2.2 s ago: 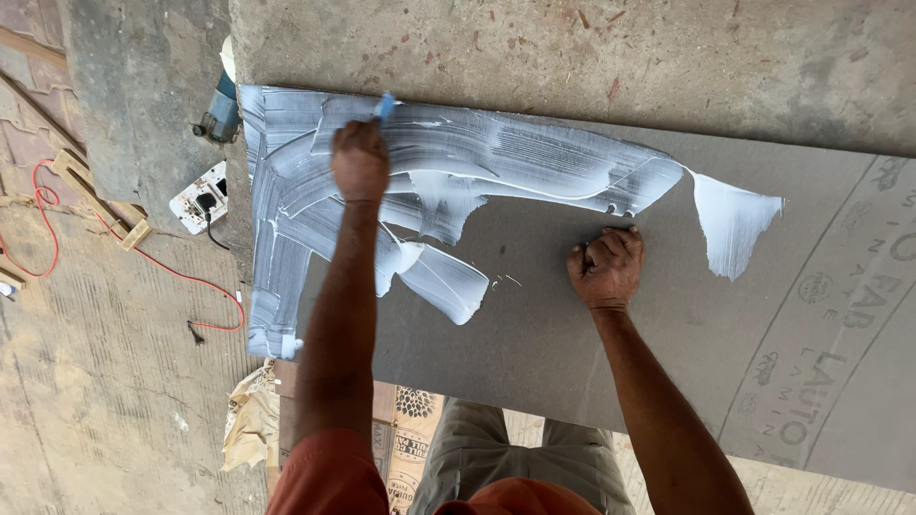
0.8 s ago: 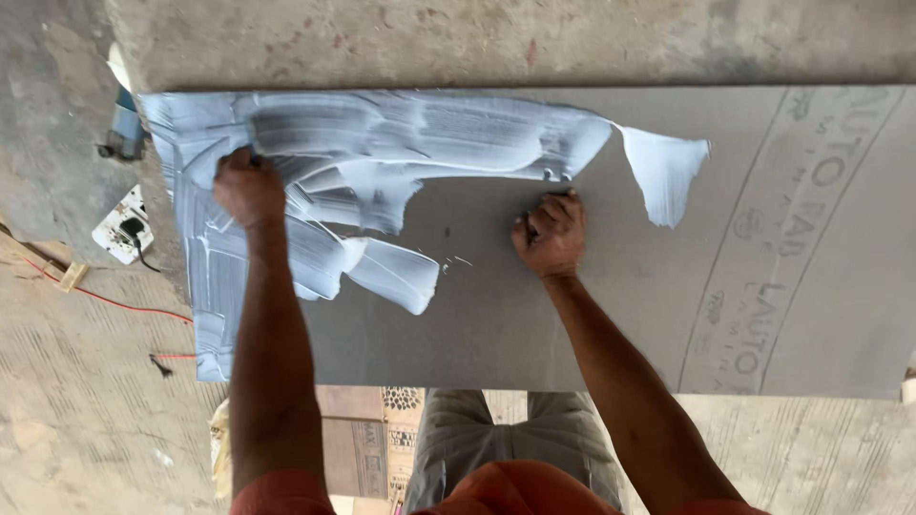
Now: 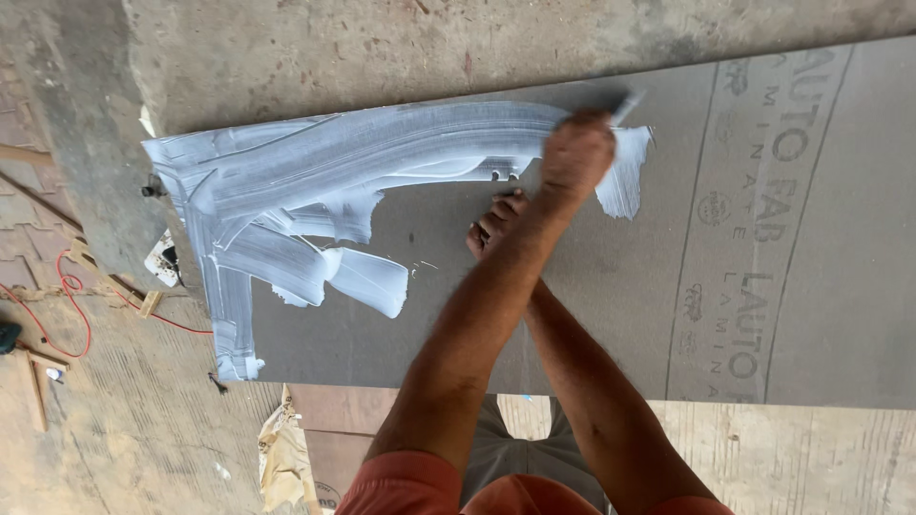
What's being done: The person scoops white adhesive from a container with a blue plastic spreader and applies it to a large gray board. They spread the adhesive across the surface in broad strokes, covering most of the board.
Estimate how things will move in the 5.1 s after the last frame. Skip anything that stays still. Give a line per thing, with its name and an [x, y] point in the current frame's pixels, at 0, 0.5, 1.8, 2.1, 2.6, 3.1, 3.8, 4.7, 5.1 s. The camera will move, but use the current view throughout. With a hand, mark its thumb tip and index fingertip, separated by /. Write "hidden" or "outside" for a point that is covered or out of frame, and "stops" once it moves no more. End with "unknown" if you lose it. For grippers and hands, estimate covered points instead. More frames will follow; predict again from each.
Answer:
blue plastic spreader: [620, 110] [628, 140] [384, 136] [402, 124] [604, 98] [655, 103] [493, 98] [685, 130] [362, 213]
left hand: [612, 115]/[610, 113] [607, 147]/[609, 142] [389, 145]/[386, 158] [409, 136]/[405, 140] [607, 124]/[601, 115] [627, 123]/[626, 102] [493, 101]/[488, 109] [672, 145]/[670, 143] [365, 217]/[362, 212]
right hand: [470, 225]/[484, 229] [494, 248]/[507, 204] [588, 243]/[658, 212] [583, 246]/[653, 217] [571, 250]/[637, 218] [570, 247]/[635, 213] [578, 244]/[649, 213] [571, 245]/[639, 205] [576, 261]/[639, 210]

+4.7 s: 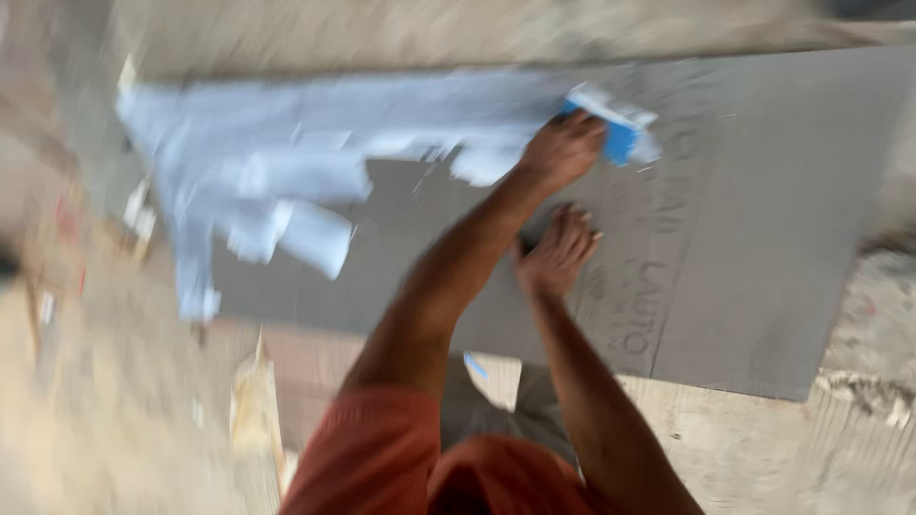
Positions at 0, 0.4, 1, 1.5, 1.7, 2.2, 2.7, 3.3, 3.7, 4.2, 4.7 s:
blue plastic spreader: [607, 129] [314, 180] [314, 219] [368, 131] [400, 125] [482, 99] [815, 82] [757, 119] [652, 125] [629, 96] [856, 63]
left hand: [594, 142]/[594, 140] [317, 184]/[315, 179] [307, 226]/[305, 229] [368, 137]/[366, 141] [396, 132]/[395, 133] [483, 104]/[483, 108] [804, 102]/[807, 92] [753, 145]/[766, 123] [647, 140]/[643, 136] [630, 109]/[623, 114] [866, 92]/[849, 88]
right hand: [506, 229]/[568, 197] [513, 245]/[572, 202] [541, 262]/[583, 214] [532, 262]/[576, 211] [546, 268]/[580, 216] [612, 244]/[681, 191] [615, 242]/[678, 189] [610, 244]/[668, 186] [613, 240]/[676, 185] [620, 242]/[680, 191] [621, 240]/[666, 193]

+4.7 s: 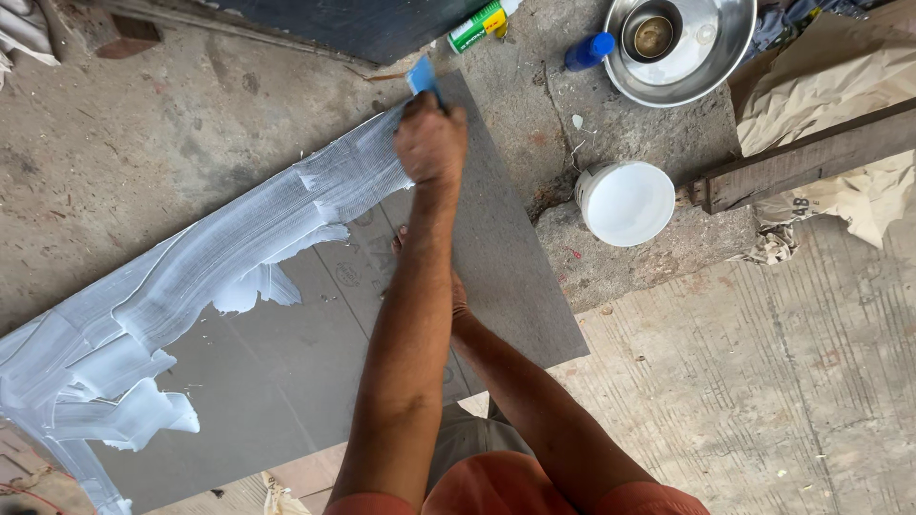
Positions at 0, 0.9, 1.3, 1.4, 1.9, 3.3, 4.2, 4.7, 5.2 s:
blue plastic spreader: [424, 80] [426, 130] [442, 104] [458, 111] [454, 162] [288, 260] [135, 351] [86, 433] [119, 425]
left hand: [451, 95]/[437, 98] [411, 137]/[403, 137] [427, 114]/[425, 106] [441, 126]/[444, 116] [459, 165]/[467, 157] [287, 275]/[287, 272] [136, 365]/[135, 361] [90, 443]/[89, 444] [126, 434]/[125, 435]
right hand: [383, 287]/[392, 231] [381, 295]/[394, 230] [377, 294]/[392, 228] [378, 294]/[393, 230] [381, 286]/[396, 229] [402, 277]/[402, 257] [323, 284]/[354, 257] [327, 281]/[368, 245] [335, 278]/[368, 247]

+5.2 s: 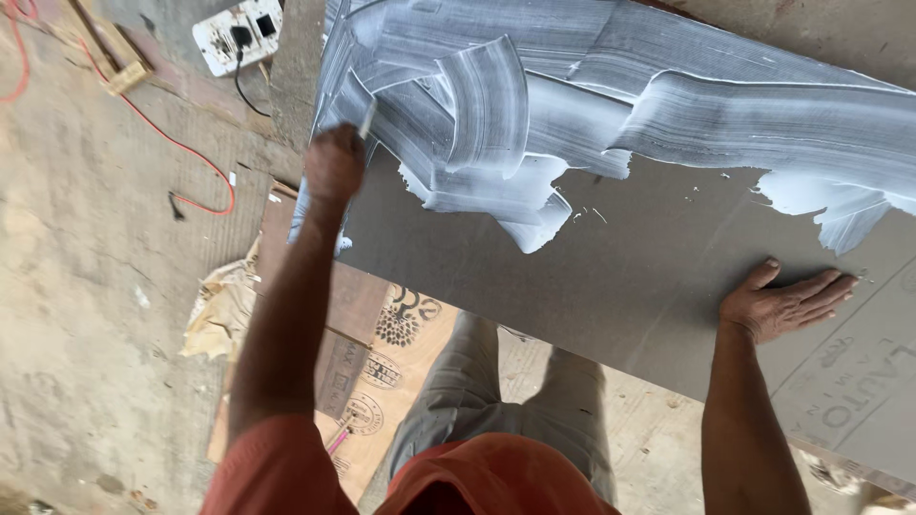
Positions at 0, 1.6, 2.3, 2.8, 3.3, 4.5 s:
blue plastic spreader: [366, 119] [554, 211] [523, 145] [804, 254] [696, 192] [748, 178]
left hand: [363, 135]/[359, 134] [534, 200]/[535, 187] [514, 166]/[515, 160] [772, 264]/[771, 257] [675, 219]/[686, 199] [716, 208]/[720, 202]
right hand: [781, 250]/[854, 264] [741, 293]/[795, 275] [730, 300]/[778, 283] [731, 290]/[768, 266] [748, 296]/[776, 287] [765, 303]/[785, 298]

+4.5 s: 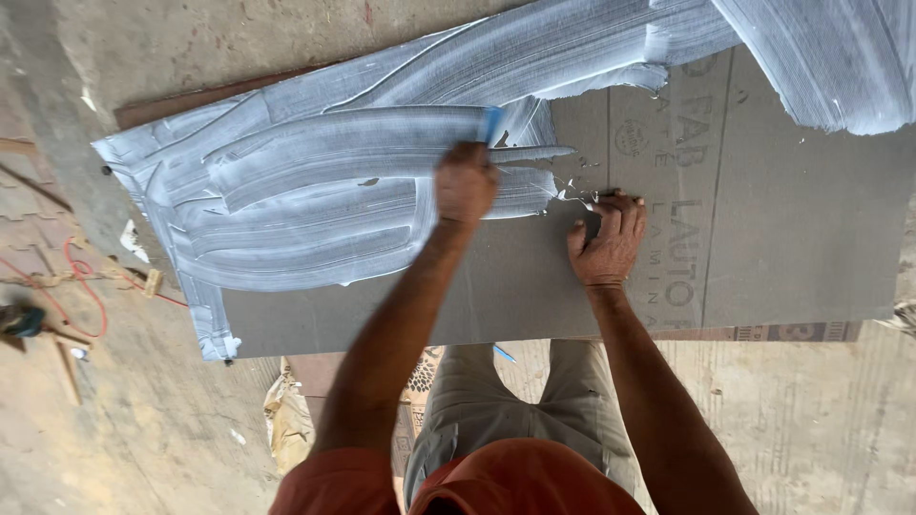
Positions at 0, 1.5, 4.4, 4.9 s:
blue plastic spreader: [491, 127] [282, 287] [309, 328] [374, 266]
left hand: [487, 164]/[483, 158] [281, 313]/[283, 311] [307, 349]/[308, 345] [363, 291]/[366, 290]
right hand: [581, 218]/[597, 204] [655, 201]/[654, 188] unknown

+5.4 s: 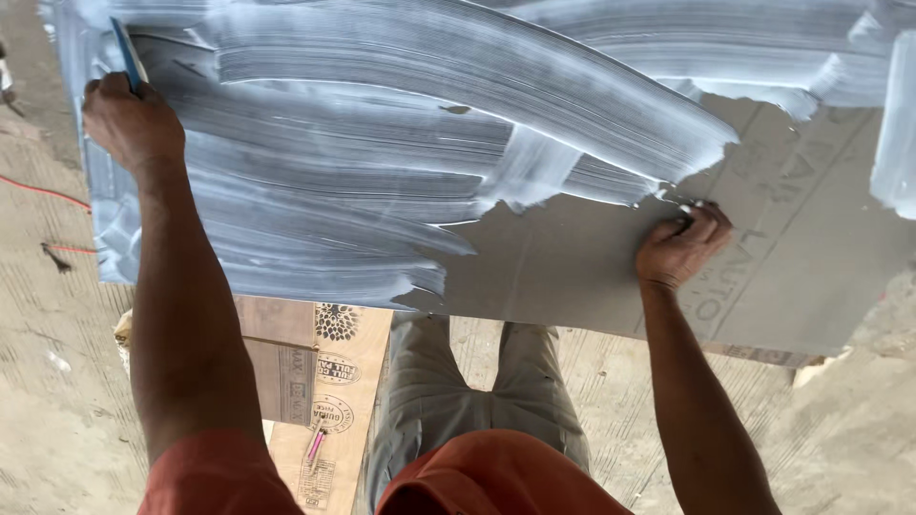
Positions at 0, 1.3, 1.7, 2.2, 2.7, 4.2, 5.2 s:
blue plastic spreader: [129, 57] [670, 185] [340, 222] [520, 277] [536, 230] [535, 241] [476, 270]
left hand: [136, 83]/[137, 75] [633, 195]/[636, 188] [333, 234]/[334, 227] [508, 305]/[507, 298] [533, 259]/[530, 242] [517, 261]/[505, 251] [478, 301]/[478, 299]
right hand: [681, 221]/[690, 211] [714, 218]/[768, 193] [732, 222]/[783, 195] [737, 220]/[789, 191] [739, 219]/[791, 190] [725, 213]/[776, 185] [738, 219]/[783, 191]

